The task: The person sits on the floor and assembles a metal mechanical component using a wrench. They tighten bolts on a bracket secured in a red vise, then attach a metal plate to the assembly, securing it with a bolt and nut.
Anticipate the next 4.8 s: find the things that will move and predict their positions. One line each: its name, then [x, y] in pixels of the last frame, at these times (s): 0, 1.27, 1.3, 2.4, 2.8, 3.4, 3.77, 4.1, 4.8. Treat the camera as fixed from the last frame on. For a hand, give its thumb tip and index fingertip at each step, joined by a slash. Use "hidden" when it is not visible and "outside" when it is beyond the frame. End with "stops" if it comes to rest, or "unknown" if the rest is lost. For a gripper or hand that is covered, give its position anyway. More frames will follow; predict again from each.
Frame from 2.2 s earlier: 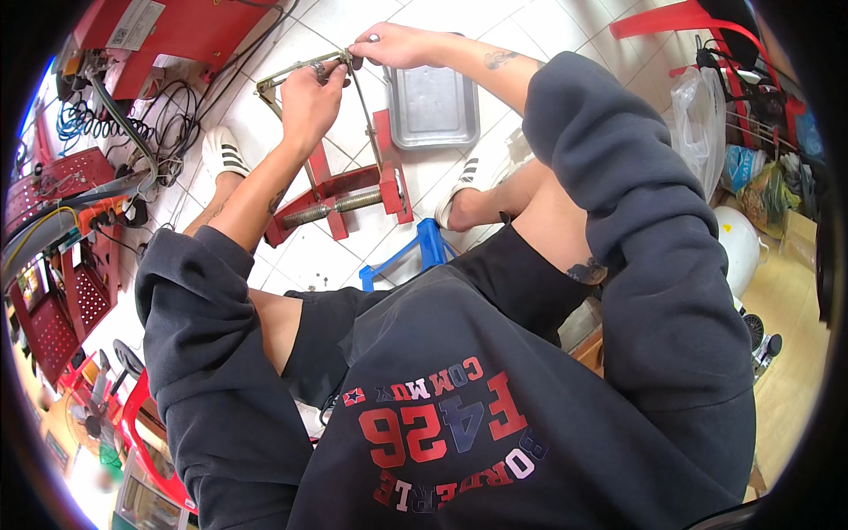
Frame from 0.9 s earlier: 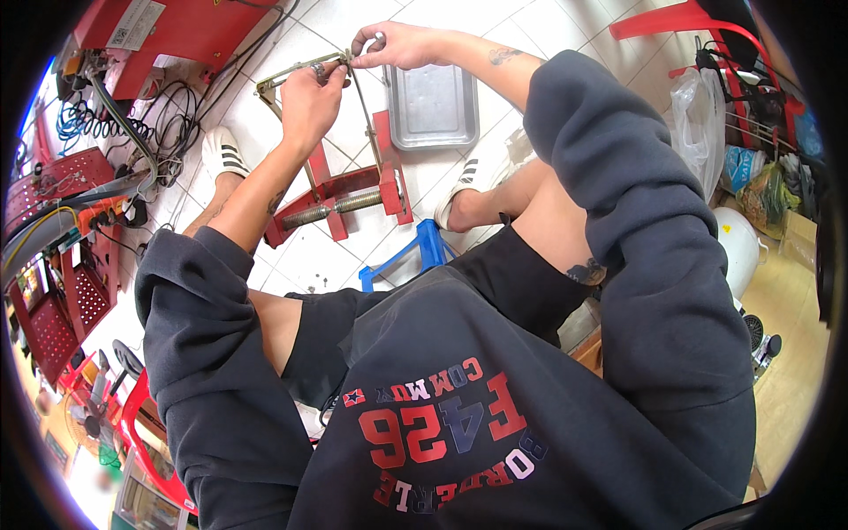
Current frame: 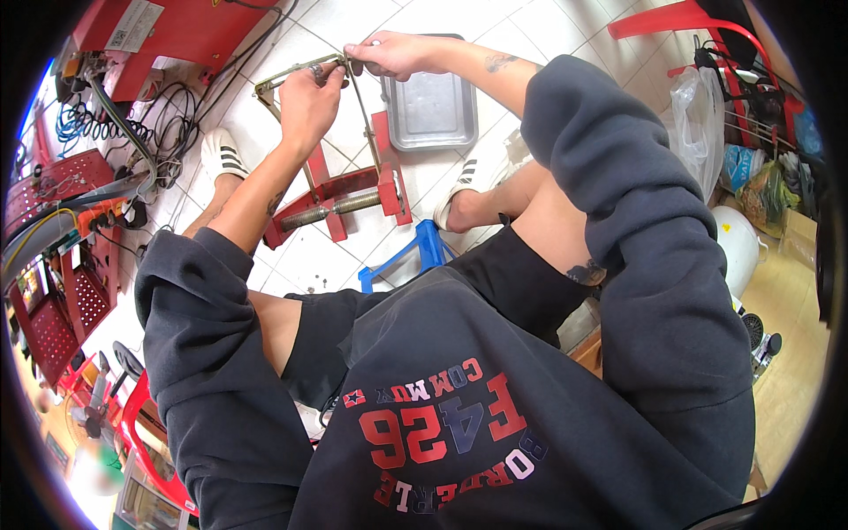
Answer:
red metal wheel truing stand with brass-coloured bracket: [342, 184] [333, 183] [333, 183] [339, 154] [340, 163] [344, 177] stops
silver socket-end wrench: [384, 79] [467, 52] [469, 53] [396, 75] [403, 89] [414, 69] [397, 91] [419, 106] [390, 96]
left hand: [341, 68]/[343, 65] [334, 94]/[333, 89] [340, 100]/[337, 93] [330, 224]/[331, 221] [338, 223]/[330, 217] [318, 105]/[314, 102] [322, 78]/[330, 82] [329, 69]/[329, 76] [330, 66]/[335, 71]
right hand: [344, 56]/[357, 76] [423, 18]/[441, 28] [430, 19]/[448, 31] [360, 94]/[359, 92] [359, 94]/[357, 94] [405, 85]/[416, 80] [351, 55]/[340, 57] [352, 55]/[344, 64] [342, 61]/[330, 65]

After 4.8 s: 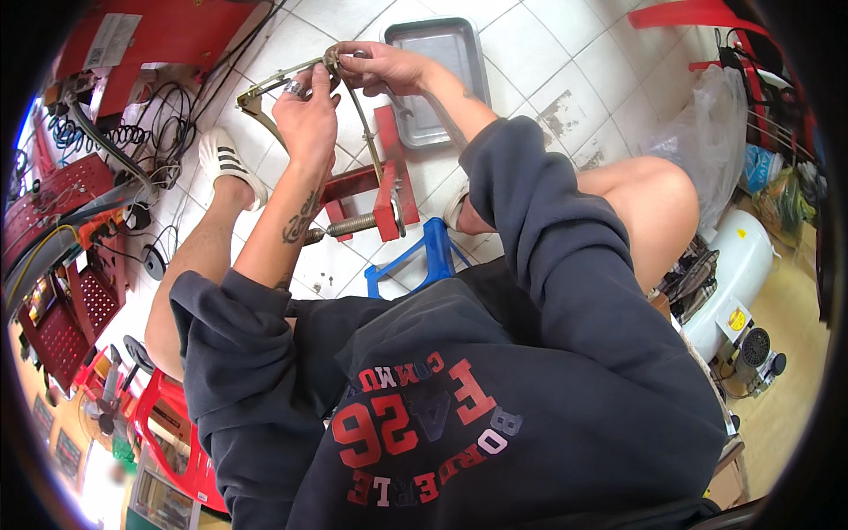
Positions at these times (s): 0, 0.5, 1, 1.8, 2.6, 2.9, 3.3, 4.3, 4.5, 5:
silver socket-end wrench: [391, 95] [395, 90] [393, 95] [383, 94] [387, 90] [406, 74] [447, 71] [444, 100] [443, 92] [426, 109]
left hand: [320, 65]/[328, 69] [318, 61]/[333, 74] [313, 60]/[330, 71] [316, 65]/[331, 86] [310, 66]/[329, 83] [330, 90]/[342, 105] [420, 79]/[421, 85] [255, 162]/[258, 160] [219, 148]/[201, 143] [254, 108]/[232, 97]
right hand: [334, 59]/[323, 63] [338, 57]/[328, 64] [331, 61]/[324, 65] [333, 60]/[323, 63] [333, 44]/[323, 65] [326, 33]/[322, 53] [367, 33]/[375, 57] [433, 115]/[443, 111] [436, 103]/[443, 90] [417, 120]/[423, 113]

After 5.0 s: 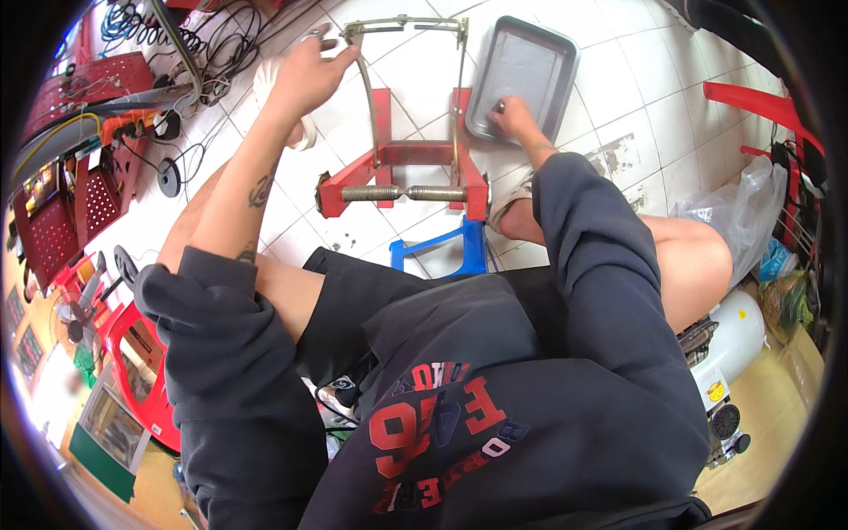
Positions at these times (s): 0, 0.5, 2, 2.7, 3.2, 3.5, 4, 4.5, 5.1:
red metal wheel truing stand with brass-coloured bracket: [412, 152] [424, 153] stops
silver socket-end wrench: [500, 107] [526, 47] [206, 35] [204, 25] [199, 25] [211, 20] [334, 43] [354, 50] [350, 43]
left hand: [354, 46]/[329, 27] [352, 48]/[342, 41] [169, 25]/[189, 18] [176, 22]/[194, 16] [169, 26]/[186, 20] [174, 26]/[197, 19] [312, 56]/[309, 59] [349, 79]/[355, 64] [351, 84]/[345, 71]
right hand: [488, 115]/[495, 111] [515, 37]/[521, 48] [423, 34]/[431, 1] [364, 37]/[362, 28] [360, 41]/[364, 26] [360, 40]/[366, 23] [355, 36]/[355, 8] [360, 41]/[357, 20] [364, 37]/[359, 19]

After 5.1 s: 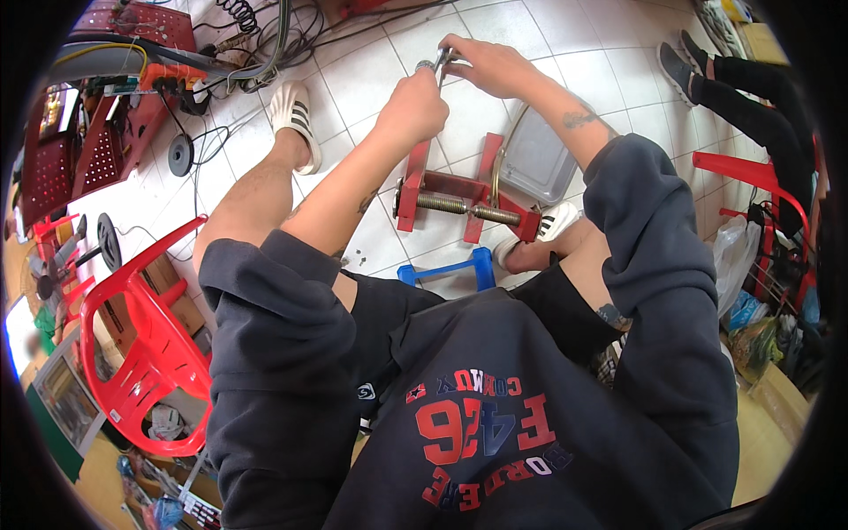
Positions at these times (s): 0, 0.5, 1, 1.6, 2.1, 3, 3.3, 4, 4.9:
silver socket-end wrench: [439, 70] [440, 78] [438, 76] [423, 86] [426, 91] [425, 88] [421, 93] [410, 78] [407, 62]
left hand: [431, 106]/[425, 93] [443, 100]/[440, 99] [438, 86]/[441, 106] [425, 101]/[421, 108] [434, 106]/[420, 116] [423, 110]/[416, 116] [422, 105]/[411, 108] [408, 89]/[400, 85] [421, 69]/[420, 83]
right hand: [448, 68]/[446, 52] [446, 67]/[444, 55] [446, 66]/[444, 55] [433, 80]/[430, 68] [435, 77]/[433, 67] [424, 99]/[435, 72] [426, 79]/[433, 71] stops

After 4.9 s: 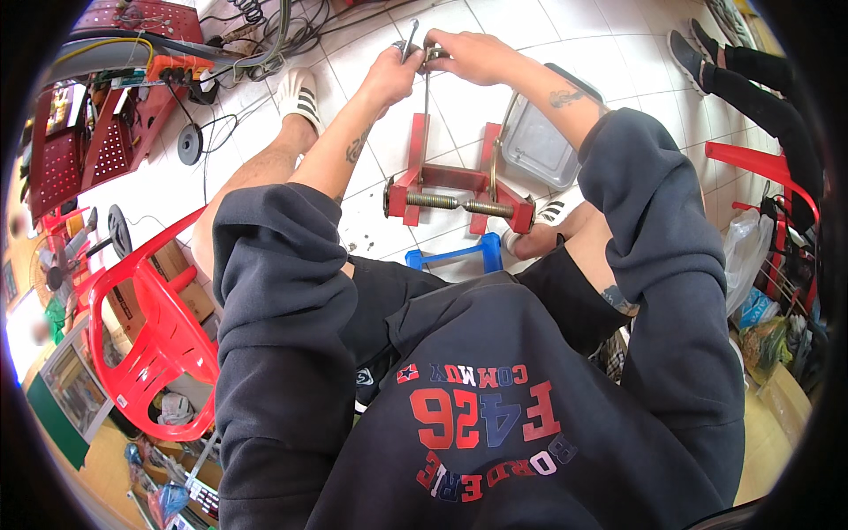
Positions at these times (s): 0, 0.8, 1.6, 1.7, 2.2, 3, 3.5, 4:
silver socket-end wrench: [408, 44] [408, 50] [413, 83] [413, 84] [415, 85] [411, 68] [411, 58] [385, 56]
left hand: [422, 50]/[422, 64] [416, 50]/[419, 54] [421, 78]/[424, 73] [424, 80]/[423, 72] [429, 84]/[416, 61] [419, 72]/[411, 85] [420, 63]/[418, 70] [407, 46]/[400, 59]

